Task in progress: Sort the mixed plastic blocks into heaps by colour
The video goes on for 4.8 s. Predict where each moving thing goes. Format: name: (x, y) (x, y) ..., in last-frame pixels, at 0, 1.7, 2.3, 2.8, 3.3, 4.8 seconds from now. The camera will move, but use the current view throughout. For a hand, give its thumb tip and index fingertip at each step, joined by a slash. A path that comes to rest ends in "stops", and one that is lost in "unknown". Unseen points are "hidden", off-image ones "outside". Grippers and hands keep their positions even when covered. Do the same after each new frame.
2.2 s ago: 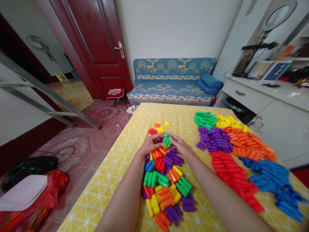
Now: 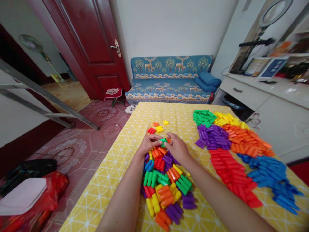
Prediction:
pile of mixed plastic blocks: (165, 180) (160, 158) (158, 163) stops
red plastic block: hidden hidden (163, 153) (163, 153) (163, 153) (167, 142)
green plastic block: (183, 184) (164, 162) (167, 175) stops
right hand: (166, 143)/(165, 134) (166, 156)/(172, 138) (165, 148)/(166, 142) (167, 144)/(169, 132) (169, 144)/(168, 141) (170, 143)/(170, 141)

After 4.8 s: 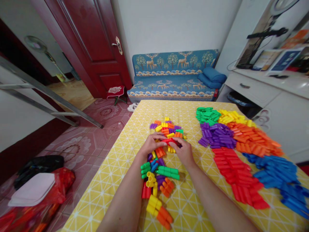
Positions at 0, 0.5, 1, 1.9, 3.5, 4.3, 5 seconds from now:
red plastic block: (168, 140) (172, 141) (163, 148) (163, 142) hidden hidden hidden
red plastic block: hidden (163, 144) (165, 145) (167, 147) (176, 159) stops
left hand: (167, 144)/(167, 139) (150, 127)/(159, 125) (149, 127)/(160, 126) (151, 128)/(162, 129) stops
right hand: (171, 141)/(172, 140) (173, 143)/(171, 136) (162, 148)/(160, 142) (164, 144)/(166, 145) unknown

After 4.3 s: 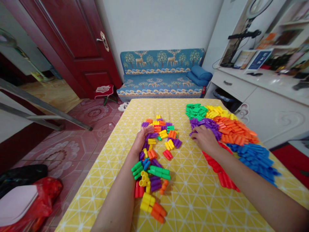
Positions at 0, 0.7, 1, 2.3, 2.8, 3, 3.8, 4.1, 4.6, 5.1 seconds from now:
pile of mixed plastic blocks: (154, 158) (154, 158) (154, 158) (163, 145) (159, 148) stops
red plastic block: (168, 155) (167, 156) (211, 145) hidden hidden hidden hidden hidden hidden hidden
green plastic block: (159, 172) (159, 172) (159, 172) (177, 135) (166, 135) (162, 135) (168, 132) (163, 137) (168, 140) (168, 133)
left hand: (142, 126)/(153, 127) (143, 127)/(153, 127) (143, 126)/(153, 127) (156, 136)/(158, 130) (160, 141)/(161, 132) (162, 142)/(161, 131) (154, 132)/(156, 136) (158, 136)/(159, 131) (153, 131)/(157, 129) (152, 131)/(157, 131)
right hand: (193, 138)/(192, 139) (167, 161)/(164, 154) (209, 148)/(210, 144) (181, 137)/(177, 129) (171, 136)/(167, 127) (167, 137)/(165, 132) (172, 135)/(170, 129) (161, 140)/(162, 134) (178, 132)/(171, 132) (166, 133)/(166, 128)

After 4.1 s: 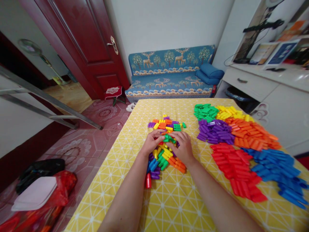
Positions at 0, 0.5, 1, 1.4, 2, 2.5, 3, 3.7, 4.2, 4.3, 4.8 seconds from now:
green plastic block: (169, 139) (175, 142) (175, 134) (176, 133) (170, 137) (167, 136) (167, 139) (198, 112) hidden hidden hidden
small yellow plastic peg: hidden hidden hidden hidden (176, 140) hidden hidden hidden (218, 111) (220, 110) hidden
single green plastic peg: (184, 125) (184, 125) (184, 125) (184, 125) (184, 125) (184, 125) (184, 125) (184, 125) (184, 125) (184, 125) (182, 132)
left hand: (165, 137)/(166, 132) (160, 132)/(164, 130) (159, 132)/(164, 131) (166, 139)/(167, 135) (168, 142)/(167, 140) (165, 137)/(166, 132) (166, 140)/(166, 133) (165, 137)/(165, 134) stops
right hand: (168, 142)/(169, 135) (185, 134)/(179, 134) (173, 135)/(173, 129) (176, 137)/(178, 135) (176, 141)/(176, 135) (173, 141)/(169, 130) (169, 142)/(166, 137) (202, 114)/(203, 112) (219, 113)/(216, 113) (216, 112)/(214, 111) (173, 131)/(168, 124)

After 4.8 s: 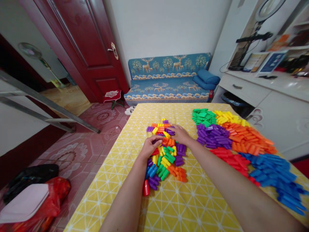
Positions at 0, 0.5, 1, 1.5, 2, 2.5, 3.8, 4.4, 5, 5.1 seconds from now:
single green plastic peg: (180, 136) (179, 143) (176, 143) stops
purple plastic block: (170, 132) (170, 132) (169, 137) (168, 140) (173, 136) (200, 129) (196, 130) (201, 129) (201, 131) hidden
left hand: (163, 141)/(164, 139) (163, 142)/(164, 138) (164, 143)/(164, 137) (166, 146)/(165, 138) (166, 146)/(164, 135) (166, 145)/(166, 141) (166, 146)/(166, 144) (165, 145)/(165, 142) (163, 141)/(163, 141) (163, 141)/(164, 141)
right hand: (172, 136)/(167, 128) (173, 142)/(171, 140) (170, 143)/(170, 134) (166, 145)/(168, 136) (174, 140)/(174, 131) (199, 134)/(203, 127) (193, 131)/(196, 133) (192, 133)/(192, 131) (203, 129)/(206, 129) (208, 129)/(211, 131)

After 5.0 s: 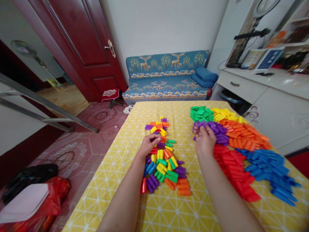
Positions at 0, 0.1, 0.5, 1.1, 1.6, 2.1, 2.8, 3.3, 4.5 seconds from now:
pile of mixed plastic blocks: (163, 160) (163, 160) (163, 160) (163, 160) (163, 160) (165, 157) (166, 156) (165, 147) (164, 147)
left hand: (161, 139)/(161, 139) (161, 139)/(161, 138) (153, 132)/(154, 133) (155, 132)/(147, 125) (168, 128)/(163, 121) (168, 132)/(168, 123) (189, 199)/(183, 165) (171, 133)/(166, 123) (161, 140)/(159, 134)
right hand: (200, 126)/(203, 126) (205, 126)/(208, 128) (214, 130)/(214, 124) (184, 131)/(181, 128) (184, 131)/(181, 128) (185, 131)/(182, 128) (188, 132)/(183, 130) (185, 132)/(180, 128) (182, 131)/(182, 128)

